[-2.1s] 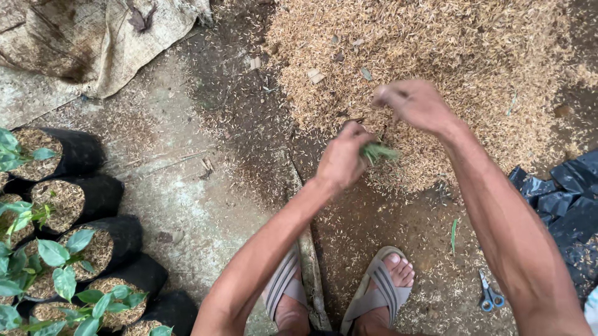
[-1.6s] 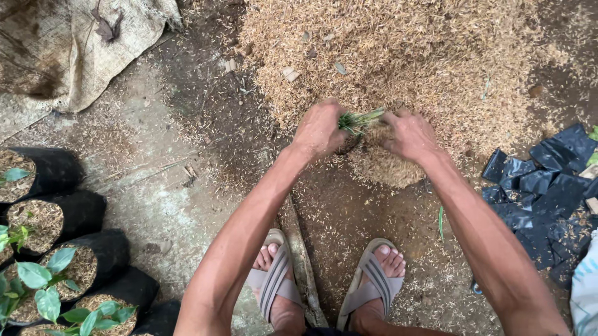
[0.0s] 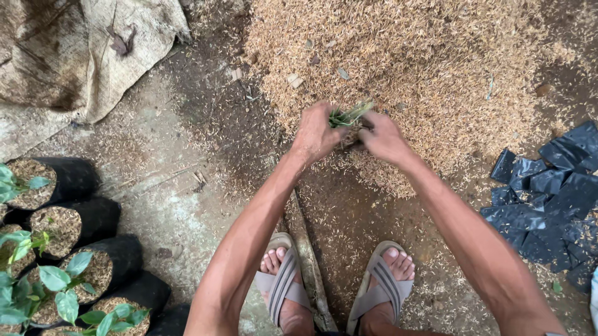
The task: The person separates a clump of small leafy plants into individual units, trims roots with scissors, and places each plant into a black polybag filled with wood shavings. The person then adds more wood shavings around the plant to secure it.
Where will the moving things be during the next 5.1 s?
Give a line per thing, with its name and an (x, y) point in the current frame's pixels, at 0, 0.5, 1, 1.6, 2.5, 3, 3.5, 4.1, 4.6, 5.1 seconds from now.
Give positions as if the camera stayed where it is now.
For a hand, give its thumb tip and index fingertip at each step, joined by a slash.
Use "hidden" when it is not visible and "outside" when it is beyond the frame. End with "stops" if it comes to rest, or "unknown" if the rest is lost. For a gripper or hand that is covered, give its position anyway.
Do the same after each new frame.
small green plant with narrow leaves: (347, 117) (342, 119) (341, 107) (352, 116) (353, 144) (365, 161) (366, 170) (333, 126) (343, 128) (341, 126)
small black polybag: (348, 140) (348, 140) (348, 140) (348, 140) (348, 140) (348, 140) (348, 140) (348, 140) (348, 140) (335, 152)
left hand: (343, 131)/(338, 127) (344, 133)/(342, 125) (340, 120)/(341, 114) (347, 127)/(350, 122) (346, 143)/(353, 136) (346, 157)/(361, 147) (351, 159)/(360, 151) (338, 130)/(341, 124) (323, 161)/(295, 127) (333, 147)/(329, 125)
right hand: (366, 130)/(357, 117) (398, 158)/(390, 132) (363, 124)/(364, 110) (351, 152)/(344, 149) (385, 141)/(390, 116) (373, 130)/(364, 116) (359, 132)/(347, 131) (365, 133)/(360, 121) (377, 151)/(376, 135) (343, 150)/(353, 119)

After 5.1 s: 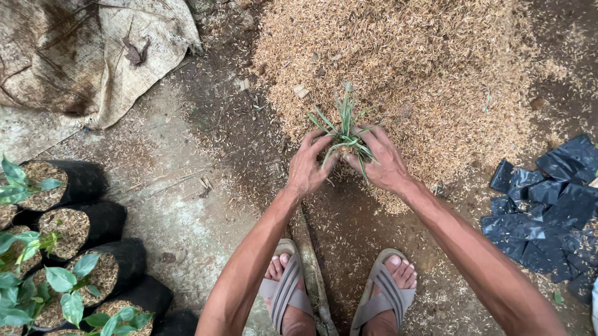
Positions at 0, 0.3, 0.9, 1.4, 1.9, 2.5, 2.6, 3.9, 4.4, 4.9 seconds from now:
small green plant with narrow leaves: (345, 135) (344, 136) (347, 141) (348, 138) (346, 142) (345, 145) (345, 145) (343, 142) (344, 153) (341, 147)
left hand: (337, 156)/(333, 134) (330, 155)/(337, 142) (332, 146)/(318, 145) (332, 148)/(315, 128) (327, 150)/(322, 130) (321, 149)/(339, 134) (323, 147)/(337, 133) (336, 132)/(330, 127) (332, 140)/(329, 135) (323, 151)/(320, 138)
right hand: (346, 158)/(356, 129) (350, 153)/(352, 135) (358, 153)/(364, 140) (342, 162)/(363, 124) (349, 160)/(365, 124) (355, 162)/(352, 138) (355, 158)/(353, 140) (356, 138)/(354, 131) (356, 144)/(351, 138) (362, 153)/(366, 137)

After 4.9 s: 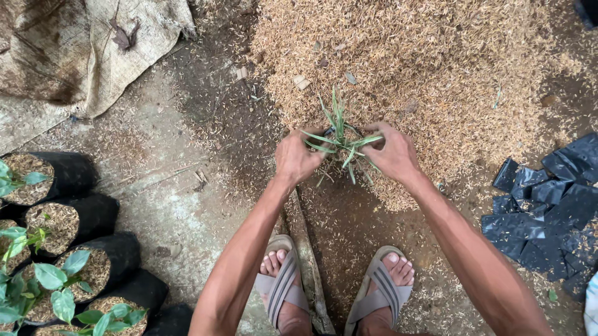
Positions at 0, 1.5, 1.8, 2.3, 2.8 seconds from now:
small green plant with narrow leaves: (342, 141) (355, 133) (355, 141) (364, 178) (362, 176)
small black polybag: (343, 148) (336, 164) stops
left hand: (322, 145)/(320, 131) (354, 138)/(347, 116) (354, 140)/(358, 125) (354, 160)/(366, 156) (354, 158)/(367, 154)
right hand: (363, 148)/(367, 131) (373, 155)/(376, 131) (377, 162)/(375, 145) (363, 142)/(354, 127) (331, 132)/(333, 144)

